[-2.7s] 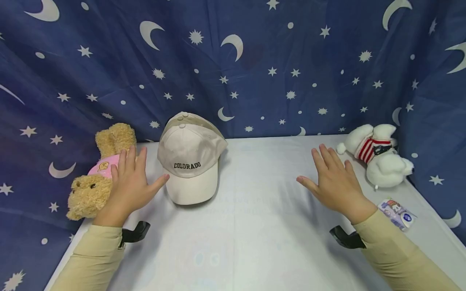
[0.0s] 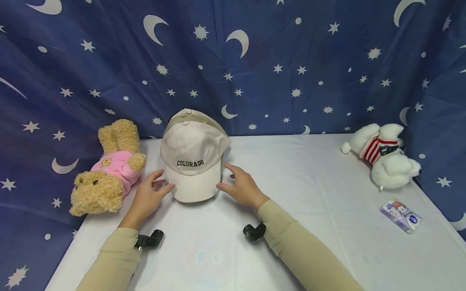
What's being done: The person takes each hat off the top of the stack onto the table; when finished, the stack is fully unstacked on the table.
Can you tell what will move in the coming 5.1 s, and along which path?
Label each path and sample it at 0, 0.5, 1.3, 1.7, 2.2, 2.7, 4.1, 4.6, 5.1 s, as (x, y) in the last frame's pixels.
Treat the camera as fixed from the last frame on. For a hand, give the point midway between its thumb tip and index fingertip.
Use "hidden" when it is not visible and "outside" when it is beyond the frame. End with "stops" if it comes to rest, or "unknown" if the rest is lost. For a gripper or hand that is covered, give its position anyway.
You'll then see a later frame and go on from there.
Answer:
off-white Colorado cap: (193, 158) (192, 158) (191, 160) (191, 159) (194, 152) (199, 147) (242, 139) (254, 137) (261, 137)
left hand: (168, 177) (171, 176) (172, 175) (171, 173) (174, 171) (180, 167) (222, 160) (233, 159) (241, 160)
right hand: (221, 174) (214, 176) (212, 177) (211, 176) (214, 172) (220, 169) (260, 163) (271, 162) (276, 162)

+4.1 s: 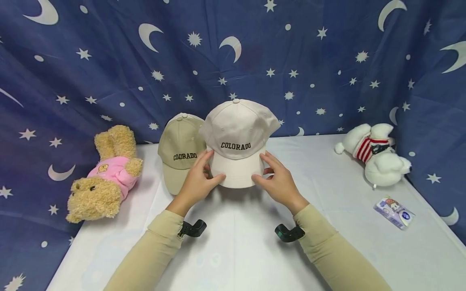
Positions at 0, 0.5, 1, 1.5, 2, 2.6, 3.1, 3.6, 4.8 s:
off-white Colorado cap: (237, 141) (249, 139) (256, 139) (257, 141) (258, 142) (258, 144) (256, 145) (257, 147) (254, 149)
left hand: (218, 163) (229, 161) (236, 162) (240, 164) (241, 164) (242, 164) (240, 166) stops
right hand: (256, 165) (266, 163) (271, 163) (272, 164) (271, 164) (271, 165) (269, 167) (272, 169) (269, 169)

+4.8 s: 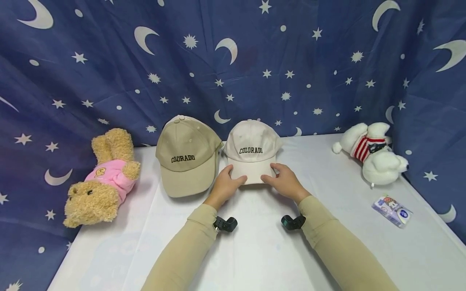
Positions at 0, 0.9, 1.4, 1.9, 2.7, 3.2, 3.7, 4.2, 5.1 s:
left hand: (238, 170) (237, 169) (238, 169) (227, 171) (191, 171) (169, 173) (168, 176) (169, 177) (173, 173)
right hand: (267, 170) (262, 168) (260, 169) (255, 167) (233, 171) (220, 173) (213, 176) (207, 179) (212, 173)

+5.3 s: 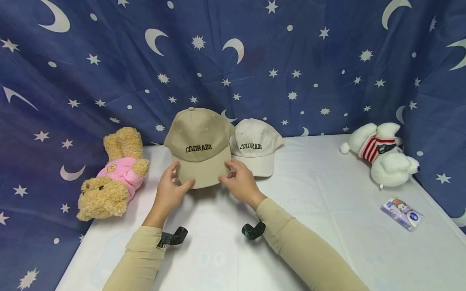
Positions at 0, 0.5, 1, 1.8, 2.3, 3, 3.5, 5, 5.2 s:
khaki Colorado cap: (200, 145) (212, 141) (234, 138) (265, 138) (279, 140) (293, 144) (302, 145) (314, 151) (313, 151)
left hand: (185, 170) (198, 167) (217, 166) (247, 165) (260, 166) (273, 169) (282, 170) (295, 175) (293, 175)
right hand: (222, 169) (235, 167) (254, 166) (283, 169) (297, 171) (310, 174) (319, 175) (332, 178) (331, 178)

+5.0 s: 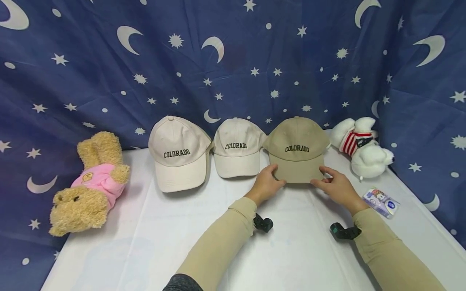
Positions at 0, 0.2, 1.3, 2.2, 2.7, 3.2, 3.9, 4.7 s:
left hand: (280, 172) (279, 172) (284, 171) (269, 170) (242, 171) (208, 171) (173, 172) (161, 174)
right hand: (316, 174) (315, 174) (316, 172) (305, 167) (280, 169) (252, 169) (219, 175) (201, 177)

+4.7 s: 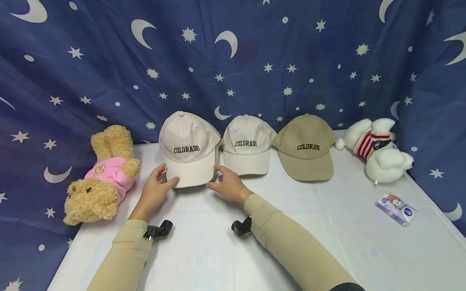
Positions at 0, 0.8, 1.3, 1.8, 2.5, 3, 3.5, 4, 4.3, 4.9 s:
pale pink Colorado cap: (188, 148) (188, 147) (188, 146) (190, 142) (208, 135) (236, 136) (262, 142) (287, 155) (298, 164) (322, 185)
left hand: (170, 170) (172, 171) (173, 169) (175, 166) (194, 166) (218, 169) (242, 175) (264, 187) (275, 197) (298, 213)
right hand: (210, 174) (205, 176) (204, 175) (206, 172) (228, 166) (254, 171) (279, 178) (306, 191) (319, 199) (346, 222)

